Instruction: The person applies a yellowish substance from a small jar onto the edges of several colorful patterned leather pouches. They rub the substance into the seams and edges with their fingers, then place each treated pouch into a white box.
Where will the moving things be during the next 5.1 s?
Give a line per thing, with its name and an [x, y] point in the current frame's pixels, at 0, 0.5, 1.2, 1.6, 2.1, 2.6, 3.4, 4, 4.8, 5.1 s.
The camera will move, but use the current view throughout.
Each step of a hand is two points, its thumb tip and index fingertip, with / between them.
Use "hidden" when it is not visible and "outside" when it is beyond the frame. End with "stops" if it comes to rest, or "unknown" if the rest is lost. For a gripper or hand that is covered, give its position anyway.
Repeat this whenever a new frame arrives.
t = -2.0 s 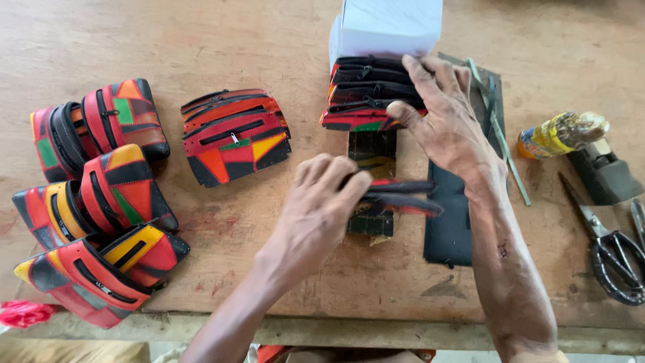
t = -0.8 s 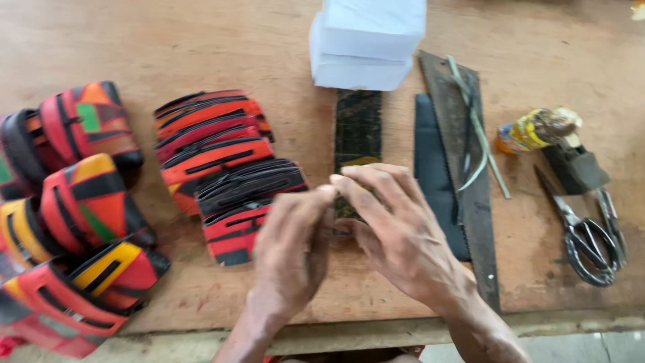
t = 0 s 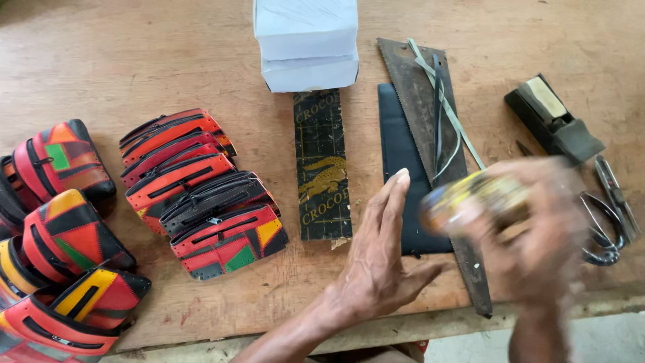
small glass glue jar: [456, 205] [404, 272] [405, 245] [401, 242] [401, 242] [405, 218] [401, 204] [401, 204] [394, 201] [403, 197]
crusted yellow jar lid: [504, 194] [637, 201] [452, 179] [449, 177] [444, 181] stops
red patchwork leather pouch: [230, 245] [230, 245] [230, 245] [230, 245] [230, 245] [260, 225] [245, 268] [284, 271] [315, 262] [313, 261]
left hand: [440, 260]/[409, 194] [418, 302]/[404, 246] [404, 268]/[397, 206] [406, 173]/[405, 166] [384, 187]/[380, 169] [290, 260]/[283, 224] [209, 277]/[247, 231] [264, 274]/[305, 219] [309, 253]/[313, 233] [313, 255]/[315, 228]
right hand: [465, 198]/[492, 174] [573, 215]/[566, 162] [429, 178]/[466, 152] [420, 177]/[462, 153] [458, 183]/[486, 150] [393, 239]/[438, 173] [402, 239]/[412, 177] [467, 199]/[454, 165] [387, 231]/[425, 147] [391, 223]/[415, 147]

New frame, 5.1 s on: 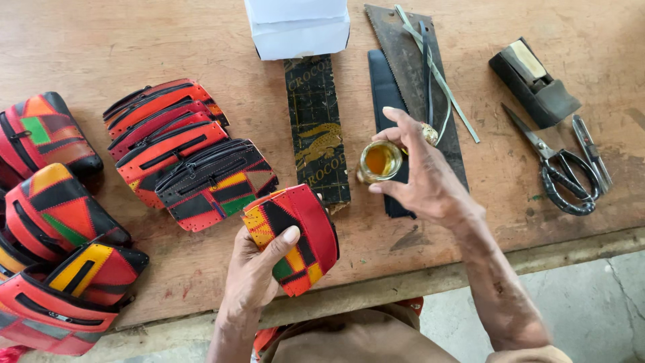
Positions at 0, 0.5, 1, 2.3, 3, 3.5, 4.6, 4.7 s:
red patchwork leather pouch: [292, 238] [291, 233] [306, 218] [311, 216] [306, 212] [298, 208] [311, 209] [309, 207]
left hand: [292, 232]/[292, 204] [305, 237]/[303, 217] [301, 228]/[309, 184] [305, 221]/[311, 177] [298, 215]/[302, 172] [295, 215]/[298, 172] [308, 215]/[312, 171] [304, 214]/[307, 169]
right hand: [370, 191]/[388, 108] [390, 205]/[388, 162] [402, 204]/[395, 162] [344, 265]/[338, 203] [347, 244]/[318, 226] [390, 212]/[389, 171] [345, 263]/[349, 178] [333, 271]/[326, 193]

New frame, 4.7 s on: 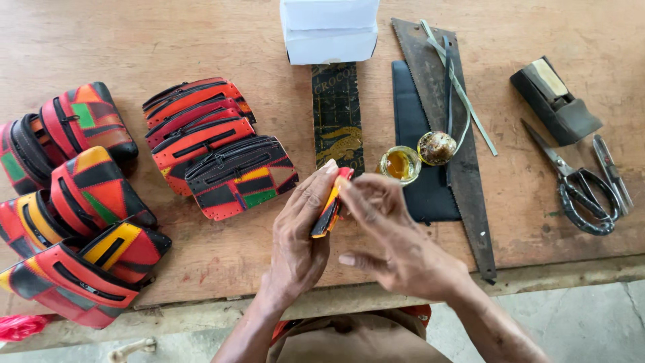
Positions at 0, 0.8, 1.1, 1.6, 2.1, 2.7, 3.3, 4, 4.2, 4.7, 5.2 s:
red patchwork leather pouch: [331, 203] [323, 200] [325, 198] [315, 210] [292, 208] [291, 208] [290, 203] [283, 199] [279, 198] [279, 198] [293, 237]
left hand: [325, 211]/[331, 168] [319, 206]/[319, 166] [322, 207]/[321, 167] [319, 218]/[326, 177] [312, 220]/[328, 181] [311, 219]/[330, 180] [312, 218]/[330, 177] [308, 210]/[323, 167] [302, 208]/[318, 165] [300, 212]/[316, 168] [287, 218]/[284, 187]
right hand: [348, 268]/[347, 190] [355, 244]/[332, 224] [348, 239]/[326, 211] [360, 226]/[352, 185] [368, 232]/[353, 209] [374, 222]/[357, 193] [371, 236]/[346, 228] [367, 225]/[349, 208] [363, 238]/[338, 233] [358, 247]/[334, 245] [402, 206]/[398, 169]

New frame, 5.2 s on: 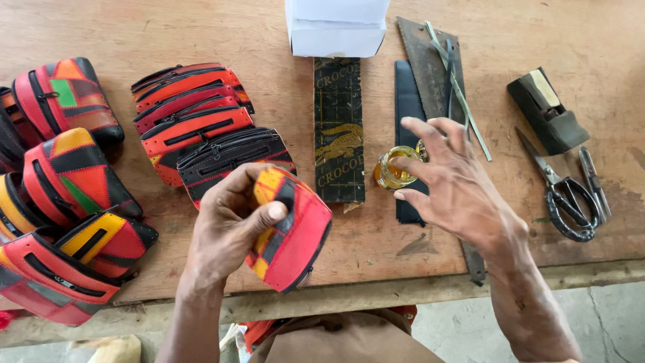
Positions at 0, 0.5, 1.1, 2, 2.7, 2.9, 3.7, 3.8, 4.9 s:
red patchwork leather pouch: [289, 230] [293, 236] [288, 248] [283, 242] [280, 234] [278, 232] [282, 225] [297, 229] [320, 233]
left hand: [284, 210]/[281, 176] [324, 216]/[314, 211] [329, 243]/[327, 227] [322, 232]/[325, 217] [319, 226]/[324, 209] [316, 220]/[319, 205] [303, 210]/[297, 193] [308, 216]/[306, 196] [311, 232]/[316, 203]
right hand: [397, 202]/[395, 164] [434, 193]/[451, 163] [358, 276]/[341, 213] [369, 242]/[345, 229] [371, 236]/[346, 222] [378, 262]/[341, 243] [473, 265]/[553, 216] [418, 269]/[475, 191] [392, 206]/[394, 174]

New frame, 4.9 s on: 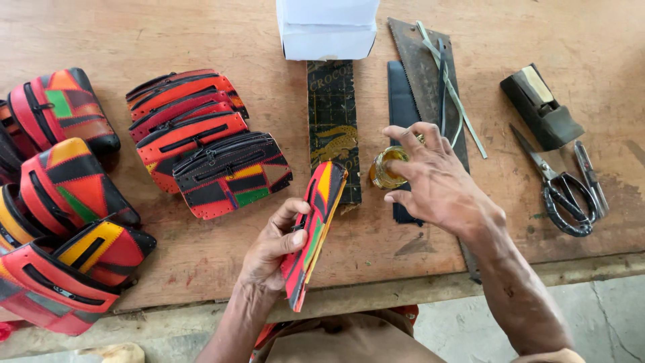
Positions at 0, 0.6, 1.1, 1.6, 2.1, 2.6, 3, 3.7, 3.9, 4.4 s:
red patchwork leather pouch: [313, 234] [320, 223] [323, 228] [323, 228] [320, 216] [310, 216] [312, 208] [318, 209] [311, 203] [303, 190]
left hand: [304, 234]/[309, 204] [313, 228]/[322, 192] [317, 234]/[325, 195] [317, 232]/[321, 193] [317, 221]/[318, 185] [308, 221]/[313, 188] [316, 232]/[316, 187] [319, 234]/[317, 177] [315, 226]/[311, 174] [309, 215]/[305, 174]
right hand: [386, 205]/[388, 173] [443, 232]/[472, 172] [363, 253]/[357, 201] [364, 237]/[350, 207] [356, 258]/[337, 234] [401, 202]/[401, 165] [410, 206]/[412, 172] [354, 282]/[348, 193] [351, 279]/[336, 225] [352, 263]/[342, 231]

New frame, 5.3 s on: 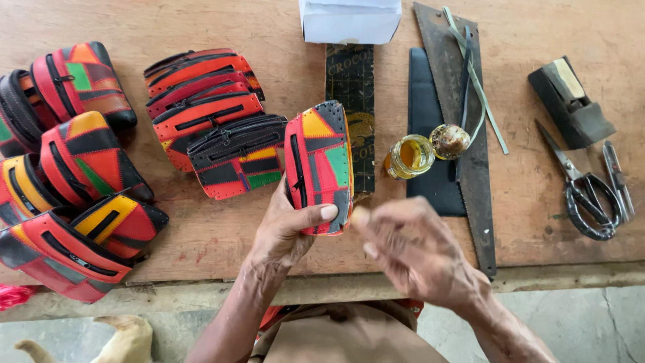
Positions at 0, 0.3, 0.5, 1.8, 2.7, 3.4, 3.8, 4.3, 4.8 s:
red patchwork leather pouch: [319, 168] [318, 168] [316, 169] [327, 196] [331, 196] [317, 177] [322, 190] [323, 194] [332, 206]
left hand: [332, 210]/[321, 160] [331, 210]/[320, 159] [329, 208]/[320, 159] [327, 231]/[319, 165] [321, 226]/[329, 176] [316, 207]/[312, 160] [318, 208]/[316, 164] [322, 212]/[317, 161] [330, 227]/[324, 165]
right hand: [367, 241]/[358, 216] [370, 230]/[363, 193] [364, 246]/[348, 227] [423, 190]/[429, 161] [370, 225]/[365, 180] [359, 267]/[343, 238] [416, 189]/[420, 155] [442, 202]/[462, 168] [390, 236]/[394, 160]

